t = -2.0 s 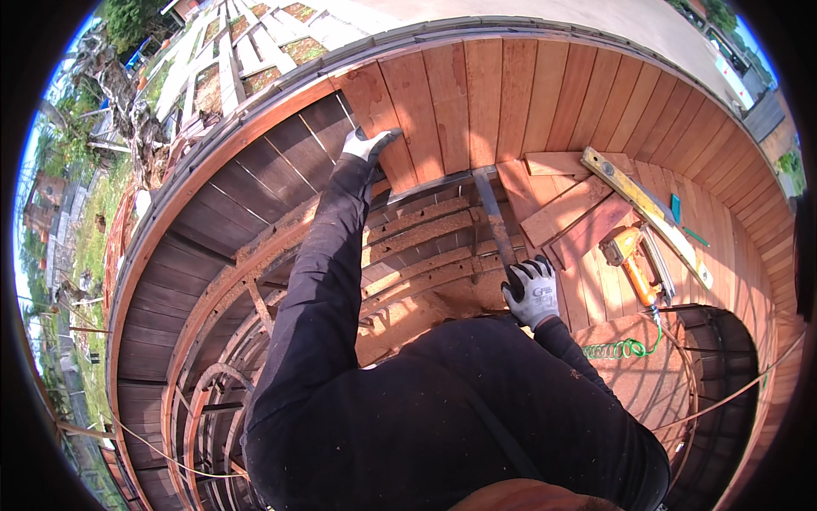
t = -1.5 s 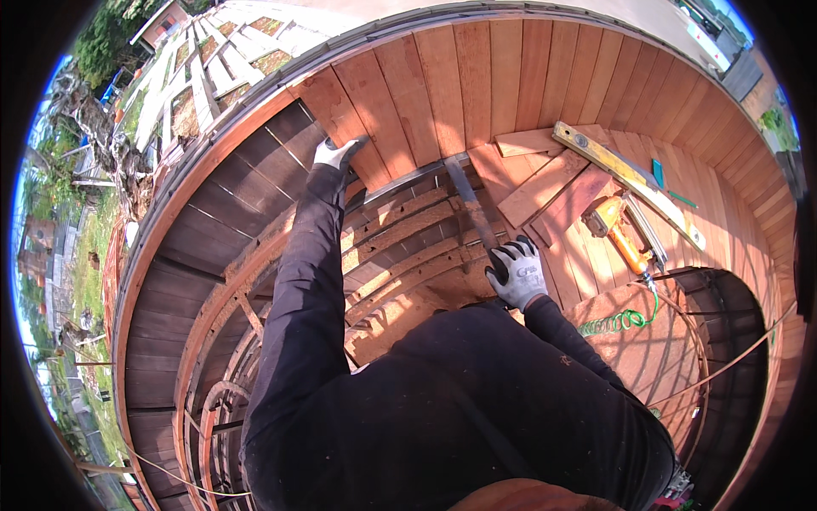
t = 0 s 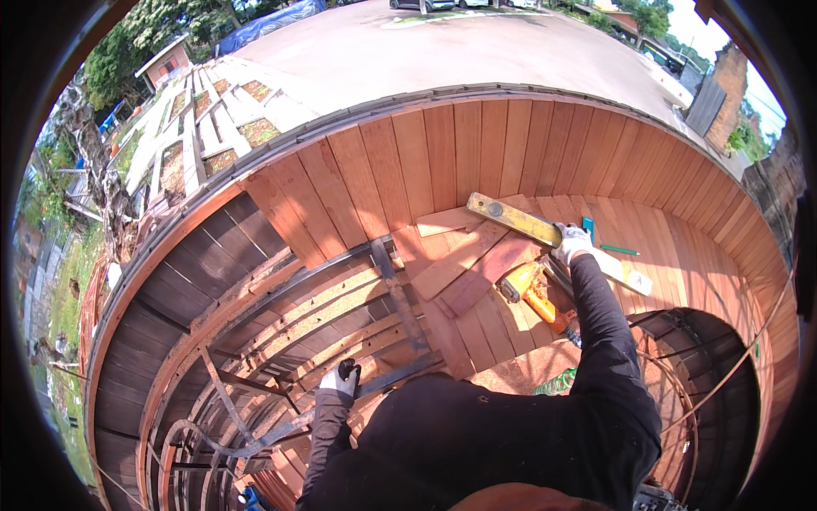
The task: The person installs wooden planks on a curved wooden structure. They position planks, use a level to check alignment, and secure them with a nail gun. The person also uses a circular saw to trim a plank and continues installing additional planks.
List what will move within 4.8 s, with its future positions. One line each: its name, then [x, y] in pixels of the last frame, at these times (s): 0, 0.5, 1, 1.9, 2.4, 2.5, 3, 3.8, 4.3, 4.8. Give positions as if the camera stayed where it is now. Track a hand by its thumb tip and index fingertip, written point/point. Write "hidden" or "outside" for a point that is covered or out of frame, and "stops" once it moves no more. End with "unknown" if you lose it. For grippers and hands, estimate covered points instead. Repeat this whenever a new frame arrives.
yellow spirit level: [562, 240] [451, 216] [199, 243] [246, 197] stops
left hand: [356, 370]/[350, 363] [407, 326]/[383, 280] [246, 275]/[237, 261] [277, 222]/[272, 216] [278, 216]/[274, 209] [279, 217]/[274, 210] [271, 203]/[261, 195] stops
right hand: [555, 252]/[557, 223] [433, 266]/[398, 268] [285, 176]/[260, 153] [292, 173]/[286, 145] [289, 174]/[284, 147] [287, 174]/[282, 148] [288, 175]/[286, 148] [291, 174]/[284, 150] [290, 177]/[273, 154] [289, 179]/[271, 155]

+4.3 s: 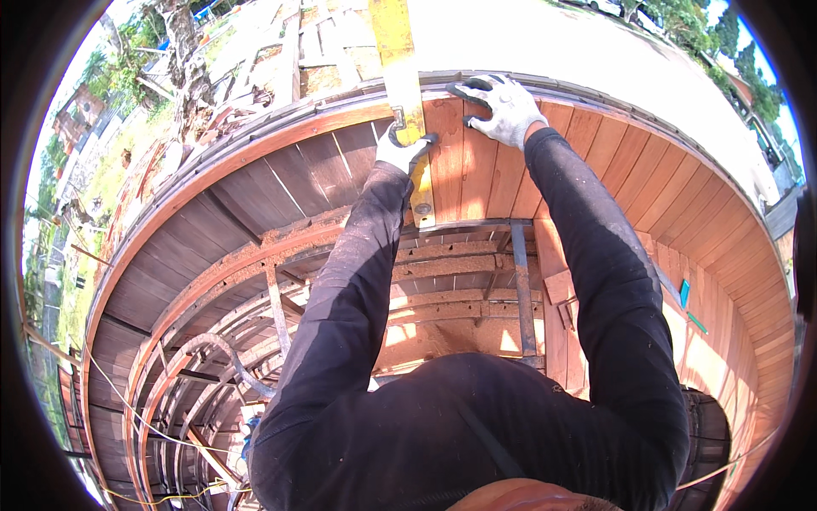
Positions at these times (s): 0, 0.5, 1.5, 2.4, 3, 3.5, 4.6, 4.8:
yellow spirit level: [408, 115] [409, 115] [341, 129] [88, 343] [224, 289] [330, 166] [369, 134] [382, 129]
left hand: [433, 138]/[419, 124] [433, 137]/[419, 122] [358, 178]/[316, 143] [65, 372]/[49, 377] [150, 291]/[151, 247] [296, 131]/[279, 125] [397, 151]/[383, 142] [409, 148]/[394, 140]

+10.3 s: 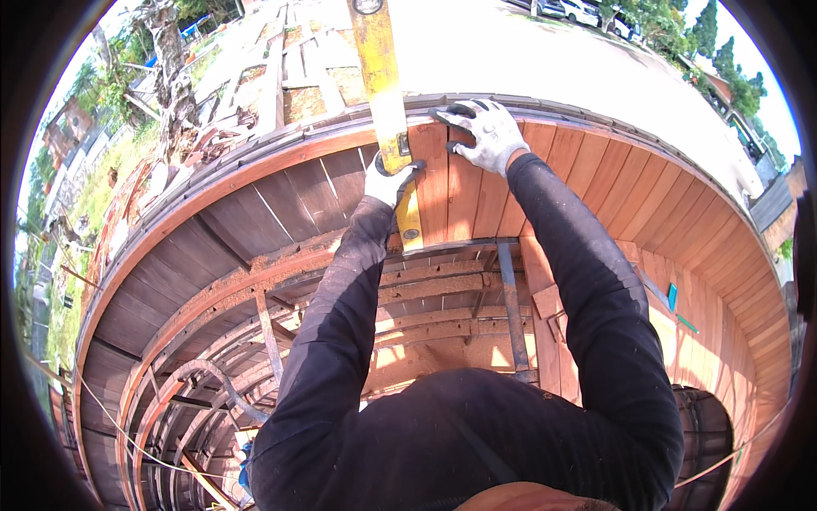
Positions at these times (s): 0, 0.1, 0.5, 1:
left hand: [418, 164]/[405, 150] [416, 165]/[404, 151] [422, 180]/[410, 166] [423, 180]/[411, 165]

